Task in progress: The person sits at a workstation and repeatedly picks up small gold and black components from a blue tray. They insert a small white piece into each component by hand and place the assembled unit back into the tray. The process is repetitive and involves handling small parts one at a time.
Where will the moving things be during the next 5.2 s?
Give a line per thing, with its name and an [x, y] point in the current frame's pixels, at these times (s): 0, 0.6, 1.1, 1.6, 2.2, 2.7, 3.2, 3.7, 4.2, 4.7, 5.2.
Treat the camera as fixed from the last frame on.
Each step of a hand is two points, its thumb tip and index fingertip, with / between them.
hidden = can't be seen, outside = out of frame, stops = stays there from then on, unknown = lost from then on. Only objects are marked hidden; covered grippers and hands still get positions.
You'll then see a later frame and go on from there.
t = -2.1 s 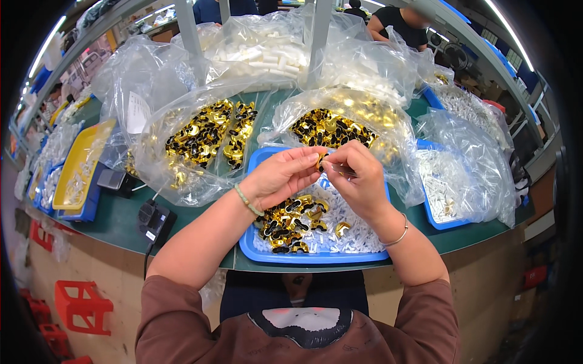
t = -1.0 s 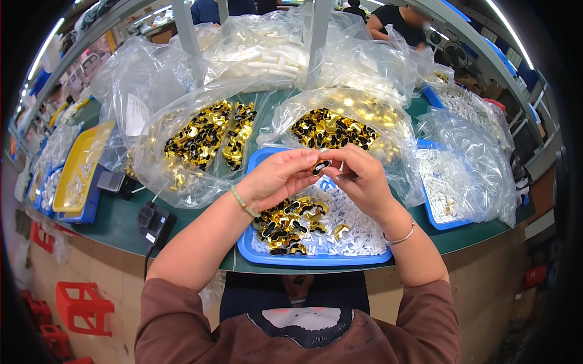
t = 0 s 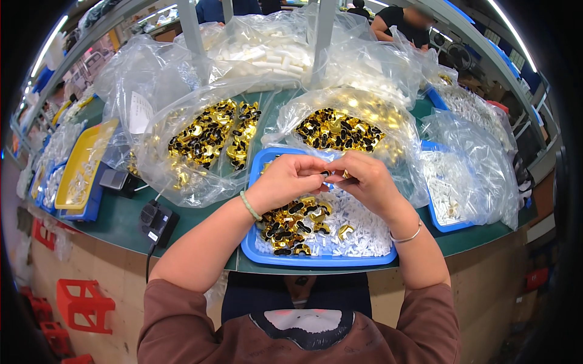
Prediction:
metal tweezers: hidden hidden hidden hidden hidden hidden [361, 172] [358, 167] [340, 188] [348, 175] [361, 159]
gold and black component: [326, 174] [328, 173] [325, 177] [324, 175] [323, 174] [320, 170] [321, 163] hidden hidden hidden hidden
gold and black component: hidden hidden hidden hidden hidden hidden hidden hidden hidden [306, 198] [322, 161]
left hand: [324, 177]/[334, 170] [327, 174]/[337, 168] [326, 176]/[338, 171] [325, 173]/[336, 170] [323, 171]/[337, 167] [318, 167]/[328, 164] [319, 165]/[326, 155] [296, 137]/[303, 132] [300, 153]/[304, 158] [309, 206]/[308, 196] [313, 154]/[327, 151]

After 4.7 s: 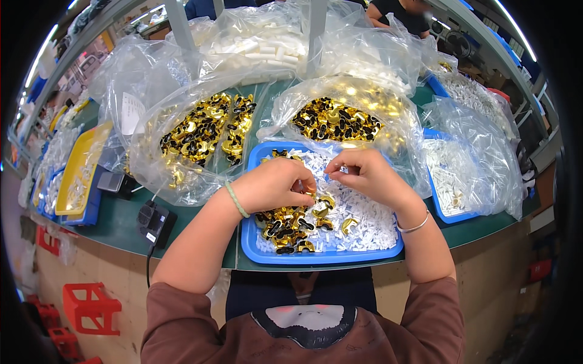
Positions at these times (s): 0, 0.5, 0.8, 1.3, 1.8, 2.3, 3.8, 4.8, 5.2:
metal tweezers: [351, 169] [364, 152] [358, 163] [348, 164] [352, 165] [346, 172] [356, 161] [346, 181] [349, 168]
gold and black component: [308, 194] [324, 155] [325, 159] [325, 160] [326, 161] [324, 170] [321, 149] hidden hidden
left hand: [311, 202]/[310, 192] [313, 148]/[328, 144] [315, 152]/[330, 149] [319, 154]/[333, 149] [318, 154]/[331, 152] [323, 170]/[334, 166] [320, 159]/[324, 141] [316, 152]/[325, 142] [317, 152]/[324, 143]
right hand: [336, 179]/[334, 173] [339, 160]/[341, 155] [335, 164]/[336, 158] [334, 167]/[338, 156] [335, 166]/[330, 154] [333, 176]/[327, 164] [344, 167]/[341, 155] [349, 189]/[348, 183] [346, 183]/[345, 177]

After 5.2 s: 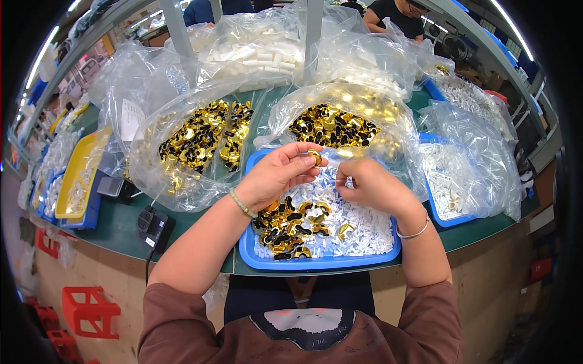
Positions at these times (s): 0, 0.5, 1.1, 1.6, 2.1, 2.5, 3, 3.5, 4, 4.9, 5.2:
metal tweezers: [344, 174] [348, 155] [356, 160] [357, 160] [347, 179] [355, 171] [348, 165] [344, 168] [350, 174] [346, 177] [350, 171]
gold and black component: hidden hidden hidden hidden hidden hidden hidden [294, 169] [300, 175] [308, 176] [313, 162]
left hand: [312, 158]/[320, 149] [317, 163]/[321, 155] [318, 167]/[321, 159] [320, 170]/[321, 161] [320, 168]/[320, 161] [316, 161]/[319, 152] [314, 157]/[317, 149] [199, 106]/[224, 96] [292, 175]/[299, 168] [307, 182]/[314, 172] [311, 161]/[316, 157]
right hand: [341, 189]/[341, 182] [334, 167]/[333, 161] [335, 166]/[342, 153] [336, 167]/[346, 158] [331, 172]/[338, 170] [330, 169]/[338, 163] [339, 164]/[325, 147] [337, 170]/[330, 160] [349, 179]/[346, 172] [342, 181]/[340, 176] [339, 177]/[337, 172]

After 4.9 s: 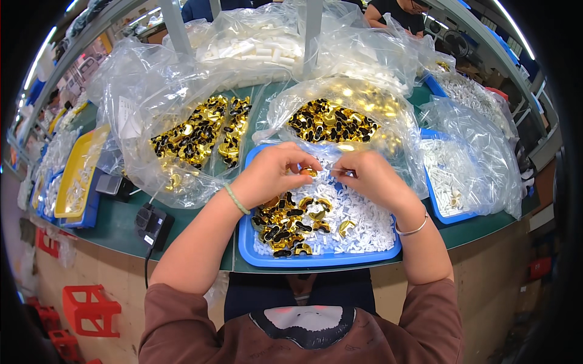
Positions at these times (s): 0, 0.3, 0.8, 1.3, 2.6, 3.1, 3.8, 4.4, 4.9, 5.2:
metal tweezers: [346, 173] [350, 166] [353, 158] [354, 157] hidden [356, 165] [345, 183] [357, 164] stops
gold and black component: [308, 172] [313, 158] [316, 156] [320, 157] [315, 156] [314, 150] hidden hidden hidden hidden
gold and black component: hidden hidden hidden hidden hidden hidden [310, 144] [313, 153] [322, 160] [325, 162]
left hand: [307, 178]/[314, 168] [310, 156]/[316, 153] [306, 151]/[314, 147] [317, 159]/[325, 151] [314, 155]/[321, 150] [312, 151]/[320, 144] [306, 148]/[312, 136] [314, 161]/[316, 148] [320, 170]/[326, 155] [324, 170]/[324, 147]
right hand: [342, 177]/[341, 172] [339, 173]/[337, 168] [336, 161]/[336, 155] [338, 154]/[335, 148] [334, 165]/[327, 153] [336, 157]/[325, 147] [340, 191]/[337, 183] [341, 169]/[335, 164] [336, 162]/[334, 151] [335, 164]/[335, 149]

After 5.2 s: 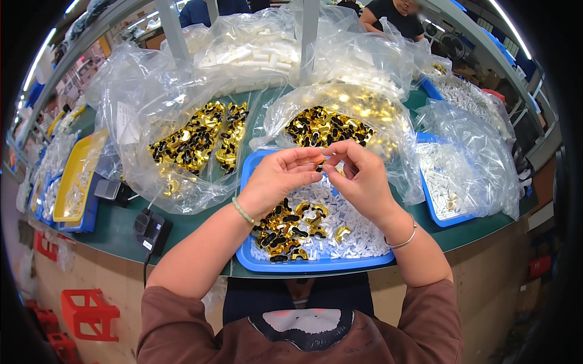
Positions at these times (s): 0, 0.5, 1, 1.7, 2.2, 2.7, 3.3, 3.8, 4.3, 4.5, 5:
metal tweezers: [351, 168] [348, 169] [349, 167] [348, 168] [347, 169] [343, 166] [348, 145] [342, 151] [345, 150] [344, 151] [343, 159]
gold and black component: [321, 167] [321, 165] [320, 166] [320, 167] [320, 165] [315, 164] [303, 152] [303, 151] [306, 153] stops
left hand: [320, 175]/[320, 152] [321, 177]/[321, 154] [317, 174]/[320, 154] [318, 176]/[320, 156] [311, 165]/[321, 154] [308, 164]/[316, 156] [297, 155]/[303, 147] stops
right hand: [330, 168]/[331, 154] [328, 170]/[330, 158] [330, 171]/[335, 160] [329, 170]/[335, 161] [328, 171]/[325, 159] [330, 161]/[329, 156] [350, 143]/[347, 140] [338, 153]/[339, 146] [341, 150]/[342, 144] [340, 152]/[341, 146] [334, 160]/[339, 153]

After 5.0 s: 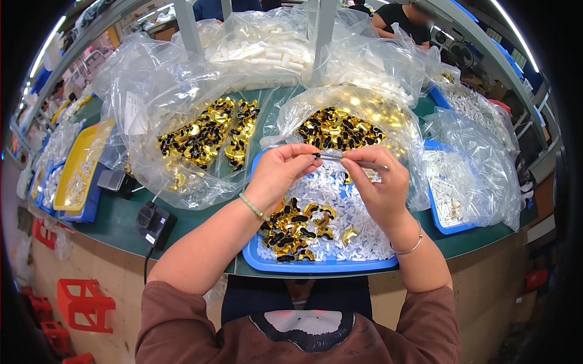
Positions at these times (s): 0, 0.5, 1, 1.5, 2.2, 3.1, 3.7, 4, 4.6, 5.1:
metal tweezers: [354, 162] [358, 167] [377, 162] [349, 180] [343, 184] [361, 169] [360, 163] [356, 176] stops
gold and black component: [316, 156] [315, 157] [315, 160] [327, 171] [321, 175] [322, 166] [218, 107] hidden hidden hidden
gold and black component: [348, 179] [348, 179] [348, 179] [348, 179] [348, 179] [348, 179] [348, 179] [349, 178] [335, 167] [333, 172]
left hand: [312, 156]/[316, 150] [311, 156]/[317, 151] [312, 160]/[318, 156] [323, 171]/[333, 165] [321, 173]/[330, 168] [318, 165]/[326, 158] [222, 105]/[231, 99] [262, 121]/[278, 127] [327, 175]/[330, 160] [327, 179]/[330, 167]
right hand: [345, 162]/[351, 156] [349, 165]/[357, 161] [365, 158]/[368, 149] [337, 179]/[329, 165] [335, 185]/[331, 175] [347, 167]/[341, 154] [354, 165]/[351, 158] [355, 182]/[353, 174] [348, 181]/[344, 170] [340, 180]/[340, 166]

